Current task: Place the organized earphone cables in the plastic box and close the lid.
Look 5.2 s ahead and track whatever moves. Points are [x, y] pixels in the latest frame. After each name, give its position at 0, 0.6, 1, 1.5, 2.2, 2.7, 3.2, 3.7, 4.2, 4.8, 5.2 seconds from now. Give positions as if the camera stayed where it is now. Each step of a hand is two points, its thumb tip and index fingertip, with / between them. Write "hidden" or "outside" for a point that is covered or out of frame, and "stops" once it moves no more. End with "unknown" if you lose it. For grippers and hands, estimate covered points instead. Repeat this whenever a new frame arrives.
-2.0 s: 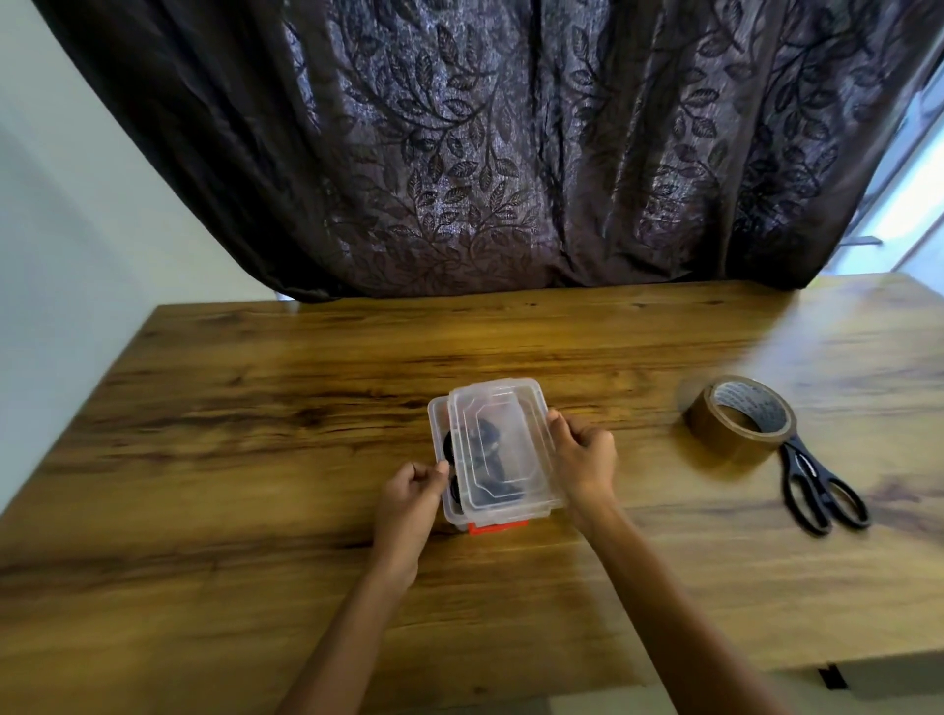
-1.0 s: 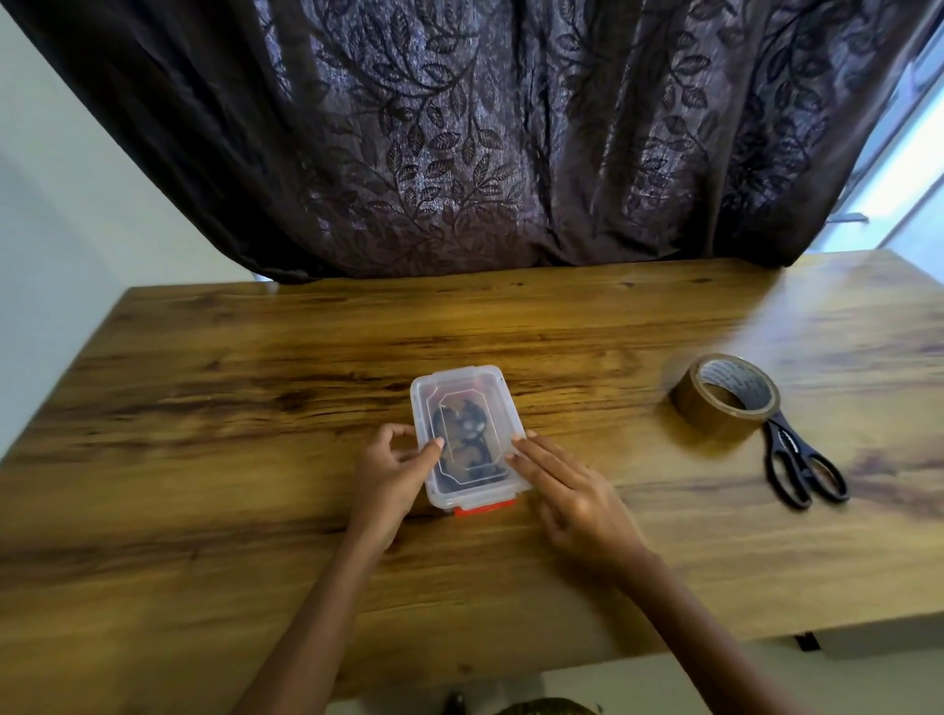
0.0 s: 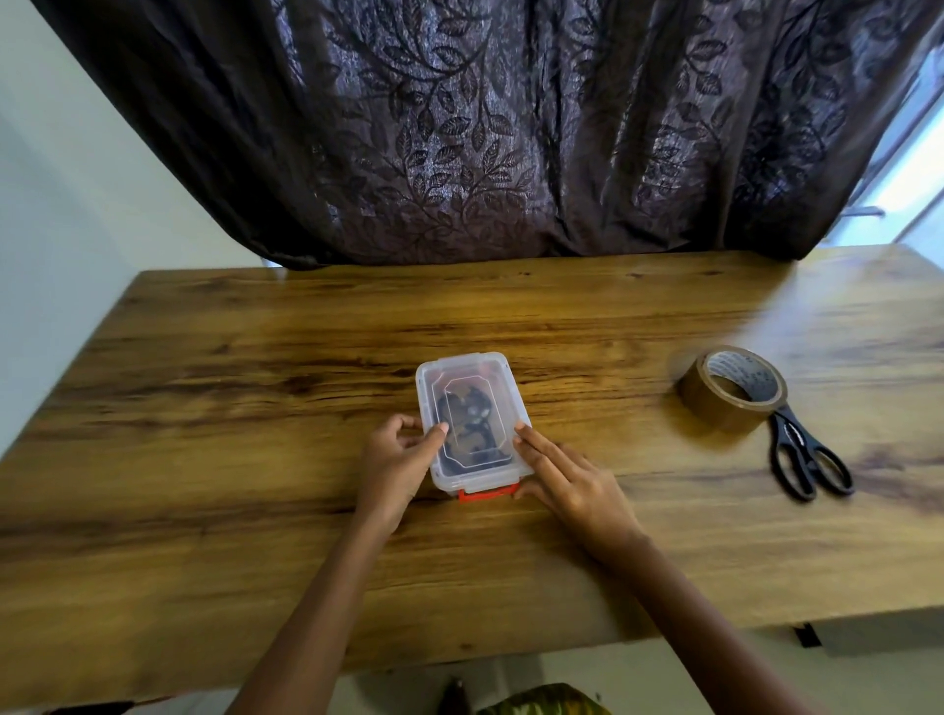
clear plastic box with red latches: [474, 427] [473, 427] [474, 428] [476, 429] [479, 427] [479, 427] [477, 426] [441, 409] [198, 366] [127, 325] [130, 311]
clear plastic lid: [474, 420] [473, 420] [474, 420] [475, 420] [479, 420] [478, 420] [476, 418] [439, 402] [193, 355] [123, 316] [126, 304]
left hand: [445, 421]/[427, 416] [445, 420]/[431, 418] [445, 421]/[431, 419] [444, 422]/[430, 419] [446, 421]/[430, 416] [446, 421]/[428, 415] [445, 421]/[431, 422] [398, 422]/[400, 402] [136, 374]/[152, 363] [59, 319]/[87, 323] [56, 307]/[85, 311]
right hand: [520, 483]/[517, 435] [516, 483]/[516, 437] [512, 480]/[512, 433] [508, 441]/[517, 404] [486, 346]/[477, 361] [487, 350]/[467, 352] [518, 378]/[500, 381] [492, 411]/[469, 394] [204, 404]/[211, 350] [131, 356]/[149, 320] [131, 341]/[156, 305]

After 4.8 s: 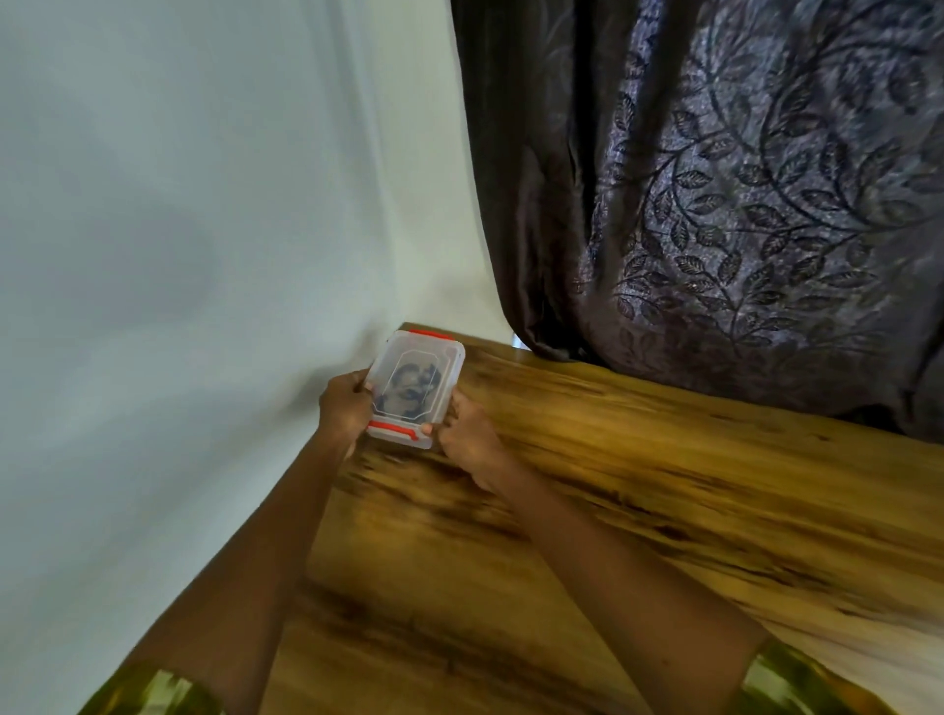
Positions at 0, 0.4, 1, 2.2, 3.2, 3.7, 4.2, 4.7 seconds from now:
clear plastic box with red latches: [411, 391] [409, 374] [409, 371] hidden hidden [403, 371] stops
clear plastic lid: [411, 382] [409, 366] [409, 363] hidden hidden [403, 362] stops
brown packing tape roll: outside outside outside outside outside [784, 534] [452, 462] [362, 461]
black scissors: outside outside outside outside outside [883, 584] [548, 497] [464, 483]
left hand: [370, 377]/[383, 382] [363, 359]/[377, 364] [362, 357]/[363, 367] outside outside [783, 583]/[770, 547] [449, 509]/[439, 478] [365, 497]/[352, 474]
right hand: [412, 427]/[429, 391] [408, 406]/[431, 372] [405, 395]/[439, 364] outside outside [868, 654]/[937, 626] [504, 549]/[572, 518] [405, 531]/[471, 524]

